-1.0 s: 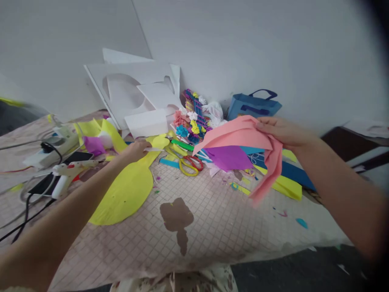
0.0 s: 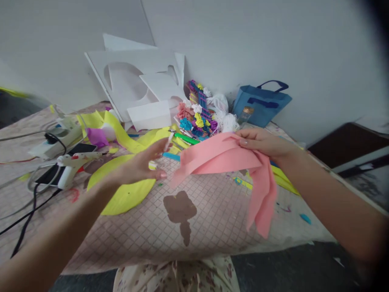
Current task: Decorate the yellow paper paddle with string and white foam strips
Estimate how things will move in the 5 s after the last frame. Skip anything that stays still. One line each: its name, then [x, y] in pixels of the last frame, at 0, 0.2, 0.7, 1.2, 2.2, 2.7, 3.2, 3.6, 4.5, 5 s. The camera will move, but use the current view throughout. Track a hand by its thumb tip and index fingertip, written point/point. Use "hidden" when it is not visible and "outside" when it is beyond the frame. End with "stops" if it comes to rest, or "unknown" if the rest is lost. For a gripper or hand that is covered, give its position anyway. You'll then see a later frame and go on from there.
long pink paper sheet: [234, 154] [232, 159] [211, 178] [218, 200] [211, 201] [215, 202] [216, 199] stops
single white foam strip: [169, 141] [193, 154] [179, 166] [176, 180] [136, 183] [134, 177] [134, 177] [144, 184] hidden hidden
left hand: [167, 174]/[171, 142] [196, 176]/[193, 151] [174, 177]/[177, 171] [171, 189]/[171, 186] [130, 168]/[133, 171] [168, 192]/[172, 189] [157, 189]/[167, 187] [137, 180]/[145, 181] [144, 166]/[151, 161] [168, 185]/[168, 188]
right hand: [236, 142]/[231, 146] [227, 147]/[228, 152] [223, 182]/[213, 172] [252, 192]/[261, 195] [264, 177]/[261, 176] [257, 188]/[261, 189] [243, 176]/[240, 175] [191, 176]/[191, 177] [205, 145]/[202, 145] [218, 184]/[217, 183]

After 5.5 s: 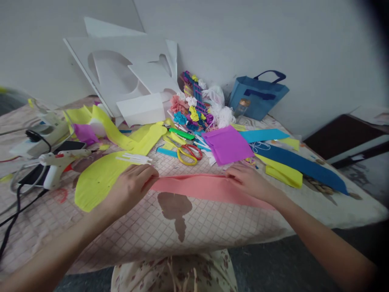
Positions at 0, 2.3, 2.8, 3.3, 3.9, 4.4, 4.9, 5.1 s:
long pink paper sheet: [210, 187] [213, 187] [213, 186] [213, 187] [207, 186] [205, 196] stops
yellow paper paddle: [108, 175] [108, 175] [108, 175] [108, 175] [108, 175] [108, 175] [113, 185] [106, 173]
white hot glue gun: [57, 165] outside outside outside outside stops
left hand: [156, 177]/[156, 179] outside outside outside outside [129, 131]/[128, 128] [149, 150]/[142, 137] [145, 140]/[139, 124]
right hand: [229, 178]/[229, 182] [223, 182]/[219, 184] [223, 182]/[219, 184] [223, 181]/[218, 183] [217, 177]/[213, 178] [215, 183]/[213, 188] stops

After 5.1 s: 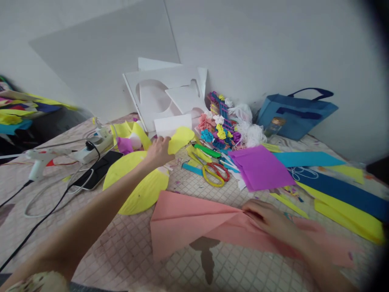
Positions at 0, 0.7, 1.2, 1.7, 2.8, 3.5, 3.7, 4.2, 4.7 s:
long pink paper sheet: [234, 225] [233, 210] [219, 199] [215, 196] [217, 210] [214, 214] stops
yellow paper paddle: [140, 185] [150, 147] [146, 152] stops
bunch of white foam strips: [165, 169] [160, 152] [165, 161] stops
left hand: [174, 155]/[170, 139] [192, 156]/[194, 144] [187, 192]/[189, 184] [182, 211]/[186, 216] [177, 211]/[184, 204] [177, 219]/[179, 221] [179, 235]/[183, 228] [174, 215]/[179, 213] [167, 223]/[174, 214]
right hand: [246, 212]/[243, 216] [246, 201]/[244, 202] [244, 193]/[234, 185] [241, 189]/[238, 190] [278, 235]/[263, 223] [249, 215]/[246, 212] [248, 212]/[244, 212] [243, 212]/[243, 212] [229, 199]/[226, 199]

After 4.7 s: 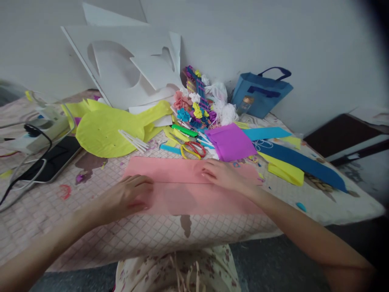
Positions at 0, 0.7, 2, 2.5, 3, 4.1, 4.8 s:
long pink paper sheet: [191, 186] [192, 186] [211, 133] [191, 161] [177, 180] [183, 181] [179, 188]
red and yellow scissors: [191, 148] [194, 136] [224, 145] stops
left hand: [146, 201]/[153, 192] [145, 199]/[151, 198] [189, 83]/[191, 89] unknown
right hand: [204, 171]/[201, 172] [202, 140]/[201, 132] [191, 206]/[183, 184] [230, 174]/[205, 174] [238, 154]/[223, 153] [254, 183]/[244, 176] [253, 182]/[241, 177]

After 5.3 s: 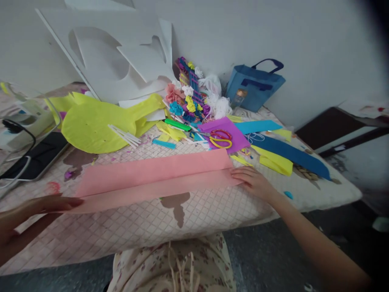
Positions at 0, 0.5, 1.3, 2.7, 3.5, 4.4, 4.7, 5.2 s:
long pink paper sheet: [161, 180] [159, 175] [158, 177] [158, 174] [157, 173] [160, 172] [161, 174] [139, 181]
red and yellow scissors: [218, 139] [218, 139] [218, 139] [218, 139] [218, 139] [217, 139] [234, 134] [239, 160]
right hand: [238, 181]/[231, 178] [230, 166]/[231, 169] [227, 166]/[233, 170] [163, 195]/[164, 194] [176, 183]/[174, 184] [217, 142]/[218, 136] [229, 137]/[231, 131] [234, 163]/[235, 158]

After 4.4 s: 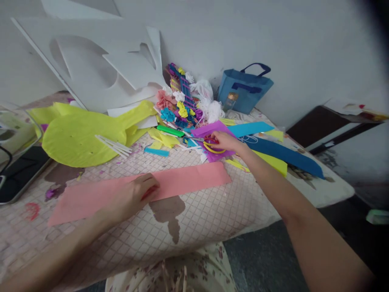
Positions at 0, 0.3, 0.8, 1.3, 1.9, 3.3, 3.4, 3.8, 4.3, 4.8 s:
long pink paper sheet: [152, 184] [153, 186] [130, 195] [120, 194] stops
red and yellow scissors: [211, 144] [227, 138] [233, 165] [237, 170] [241, 176] [244, 182] stops
left hand: [157, 190]/[158, 192] [160, 182]/[161, 176] [143, 181]/[138, 183] [179, 177]/[180, 176] [187, 172]/[189, 170] stops
right hand: [211, 146]/[212, 140] [222, 141]/[224, 136] [229, 169]/[230, 163] unknown

